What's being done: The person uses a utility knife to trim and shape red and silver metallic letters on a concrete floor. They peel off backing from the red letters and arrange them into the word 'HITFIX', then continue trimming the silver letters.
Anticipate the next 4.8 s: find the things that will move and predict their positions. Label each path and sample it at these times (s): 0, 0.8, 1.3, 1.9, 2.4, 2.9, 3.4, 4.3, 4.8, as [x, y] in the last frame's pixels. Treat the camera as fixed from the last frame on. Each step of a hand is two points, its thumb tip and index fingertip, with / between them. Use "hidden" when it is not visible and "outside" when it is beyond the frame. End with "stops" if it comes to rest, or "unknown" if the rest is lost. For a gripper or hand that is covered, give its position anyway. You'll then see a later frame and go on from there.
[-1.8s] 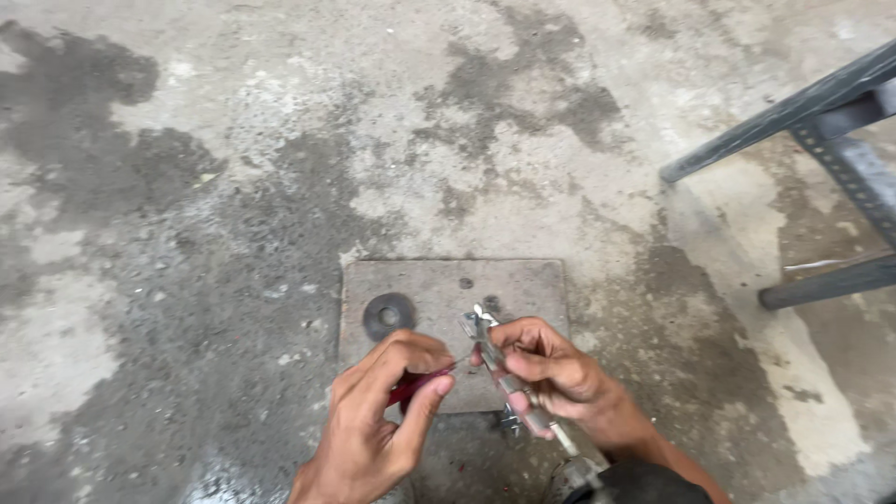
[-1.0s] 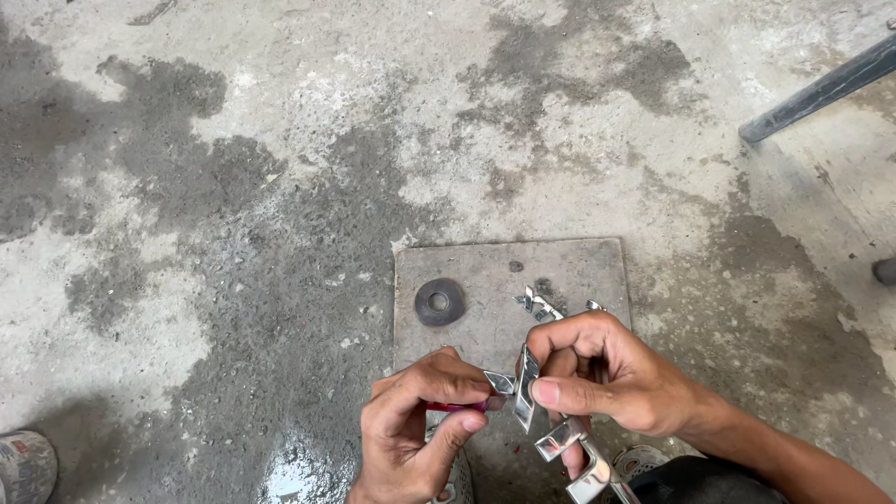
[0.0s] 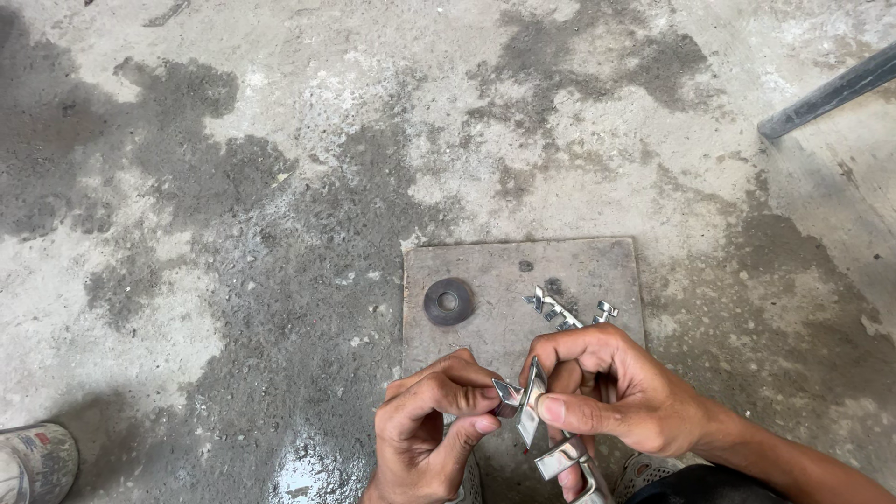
chrome letter emblem with red adhesive backing: [566, 456] [569, 453] [569, 456] [595, 424] [613, 408] [569, 403] [555, 410] [545, 396] [544, 399]
pink utility knife: [498, 410] [507, 416] [515, 415] [455, 361] [445, 338] [483, 351] hidden hidden hidden
left hand: [504, 415]/[485, 412] [505, 422]/[488, 420] [510, 419]/[493, 424] [499, 361]/[501, 339] [498, 332]/[495, 341] [492, 360]/[473, 310] [517, 377]/[501, 359] [525, 376]/[506, 357] [523, 372]/[507, 354]
right hand: [550, 401]/[547, 421] [563, 398]/[553, 414] [558, 404]/[551, 416] [553, 362]/[540, 384] [554, 349]/[540, 331] [554, 322]/[564, 322] [561, 336]/[582, 332] [545, 335]/[572, 328] [548, 333]/[574, 326]

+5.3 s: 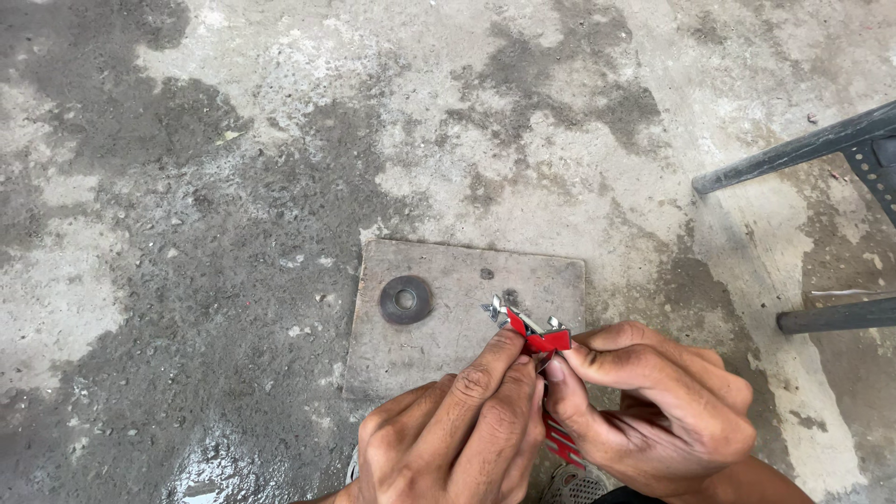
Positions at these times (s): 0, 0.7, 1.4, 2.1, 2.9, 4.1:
chrome letter emblem with red adhesive backing: [550, 406] [546, 398] [530, 394] [531, 389] [512, 346] [539, 335]
pink utility knife: hidden hidden [454, 364] [455, 376] [461, 377] [485, 392]
left hand: [530, 379]/[522, 360] [523, 379]/[516, 361] [514, 351]/[500, 343] [510, 354]/[503, 344] [516, 343]/[505, 331] [536, 347]/[522, 332]
right hand: [553, 346]/[580, 342] [554, 339]/[578, 337] [540, 347]/[537, 334] [535, 354]/[543, 336] [530, 353]/[544, 338] [546, 342]/[574, 328]

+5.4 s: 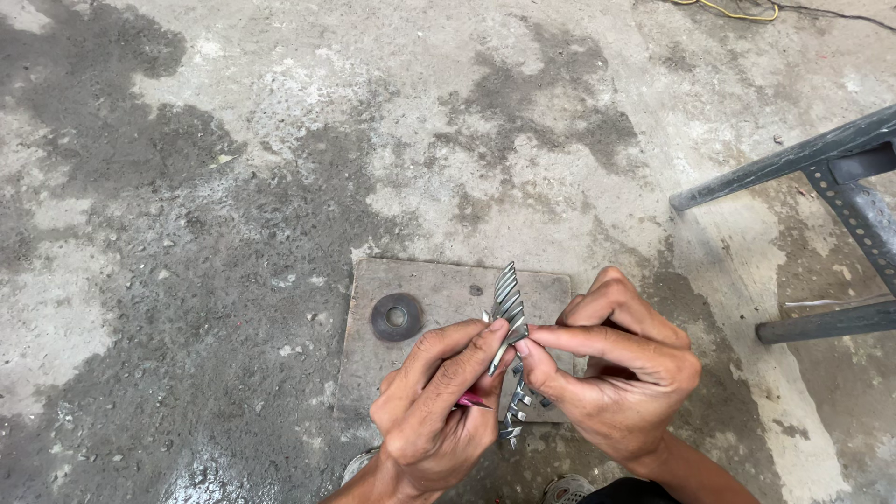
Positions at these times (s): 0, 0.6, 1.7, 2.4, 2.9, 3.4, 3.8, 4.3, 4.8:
chrome letter emblem with red adhesive backing: [510, 311] [512, 324] [503, 355] [518, 381] [524, 381] [522, 396] [490, 387] [503, 343] [544, 344]
pink utility knife: [469, 400] [484, 421] [402, 379] [432, 382] [441, 374] [433, 361] [431, 338] [422, 329] [454, 334]
left hand: [502, 343]/[494, 318] [503, 365]/[508, 340] [452, 336]/[449, 331] [486, 353]/[483, 341] [496, 356]/[487, 353] [481, 340]/[475, 351] [474, 320]/[477, 324] [438, 321]/[431, 319] [461, 344]/[450, 325]
right hand: [523, 343]/[538, 322] [527, 355]/[542, 327] [570, 334]/[574, 363] [505, 351]/[509, 341] [511, 342]/[533, 336] [493, 343]/[482, 315] [506, 286]/[486, 295] [560, 283]/[547, 272] [609, 326]/[604, 324]

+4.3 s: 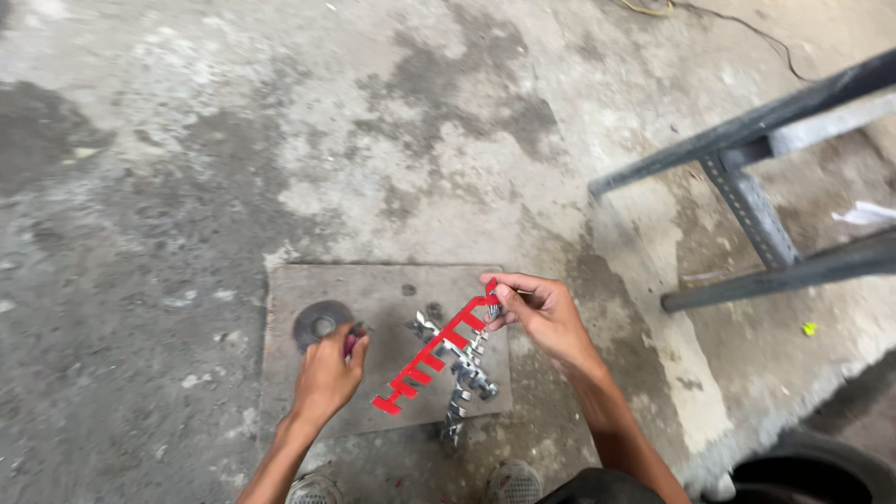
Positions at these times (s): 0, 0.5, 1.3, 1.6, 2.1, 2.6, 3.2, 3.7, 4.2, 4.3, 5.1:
chrome letter emblem with red adhesive backing: [440, 350] [480, 340] [502, 292] [470, 284] [428, 319] [426, 330] [526, 334] [534, 383] [493, 324] [475, 316] [413, 356]
pink utility knife: [351, 342] [383, 343] [366, 369] stops
roll of double-sided tape: [323, 326] [323, 326] [350, 344] [404, 420] [411, 438] [407, 447] [420, 443] [423, 429] [385, 431] [391, 438] [431, 464]
left hand: [369, 331]/[361, 328] [396, 349]/[382, 330] [343, 371]/[343, 345] [374, 426]/[393, 411] [405, 445]/[408, 423] [416, 450]/[418, 436] [419, 427]/[418, 424] [430, 404]/[431, 408] [415, 424]/[417, 416] [421, 436]/[424, 428] [451, 470]/[459, 443]
right hand: [495, 284]/[481, 273] [540, 317]/[535, 315] [507, 347]/[501, 335] [494, 365]/[490, 351] [476, 407]/[471, 389] [472, 421]/[468, 401] [464, 386]/[470, 358] [447, 396]/[464, 395] [475, 411]/[459, 390] [476, 415]/[453, 392] [479, 453]/[443, 394]

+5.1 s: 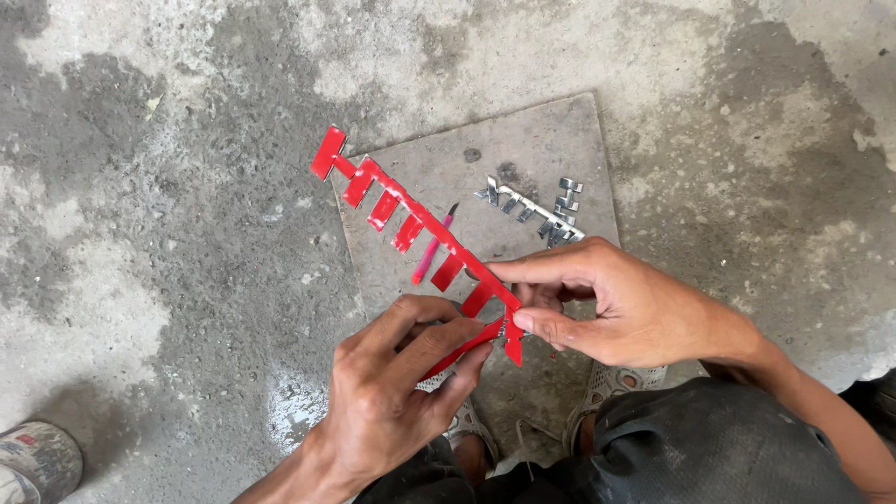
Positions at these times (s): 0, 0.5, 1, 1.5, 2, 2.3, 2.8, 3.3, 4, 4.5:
chrome letter emblem with red adhesive backing: [426, 231] [426, 221] [426, 220] [423, 217] [423, 213] [416, 220] [413, 223] [415, 226] [412, 226] [428, 208]
roll of double-sided tape: [445, 350] [438, 338] [427, 332] [411, 330] [409, 329] [410, 327] [410, 328] [412, 330] [408, 322] [446, 334]
left hand: [480, 350]/[478, 325] [483, 344]/[472, 327] [484, 348]/[478, 323] [480, 349]/[473, 325] [476, 347]/[470, 328] [478, 351]/[475, 327] [479, 358]/[479, 335] [483, 368]/[486, 337] [485, 364]/[487, 331] [484, 324]/[463, 309]
right hand: [522, 328]/[473, 268] [521, 327]/[476, 263] [521, 329]/[476, 267] [521, 331]/[477, 272] [518, 325]/[480, 267] [517, 329]/[472, 271] [519, 333]/[472, 277] [523, 334]/[474, 276] [511, 347]/[478, 293] [517, 322]/[499, 273]

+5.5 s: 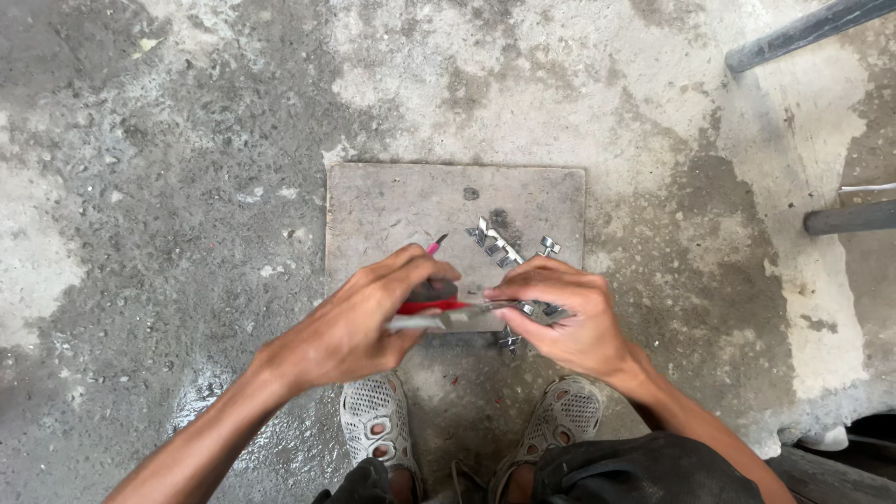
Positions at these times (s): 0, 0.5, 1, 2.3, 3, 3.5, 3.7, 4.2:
chrome letter emblem with red adhesive backing: [469, 316] [429, 296] [431, 293] [446, 302] stops
pink utility knife: [434, 248] [421, 245] [412, 243] hidden hidden hidden hidden hidden
roll of double-sided tape: [424, 298] [411, 237] stops
left hand: [417, 324]/[458, 285] [427, 259]/[455, 238] [424, 269]/[427, 253] [427, 308]/[444, 266] [424, 313]/[447, 271] [427, 313]/[445, 275] [427, 315]/[445, 277] [425, 321]/[442, 283]
right hand: [496, 315]/[488, 293] [428, 259]/[420, 244] [456, 284]/[441, 257] [457, 319]/[454, 279] [459, 321]/[457, 285] stops

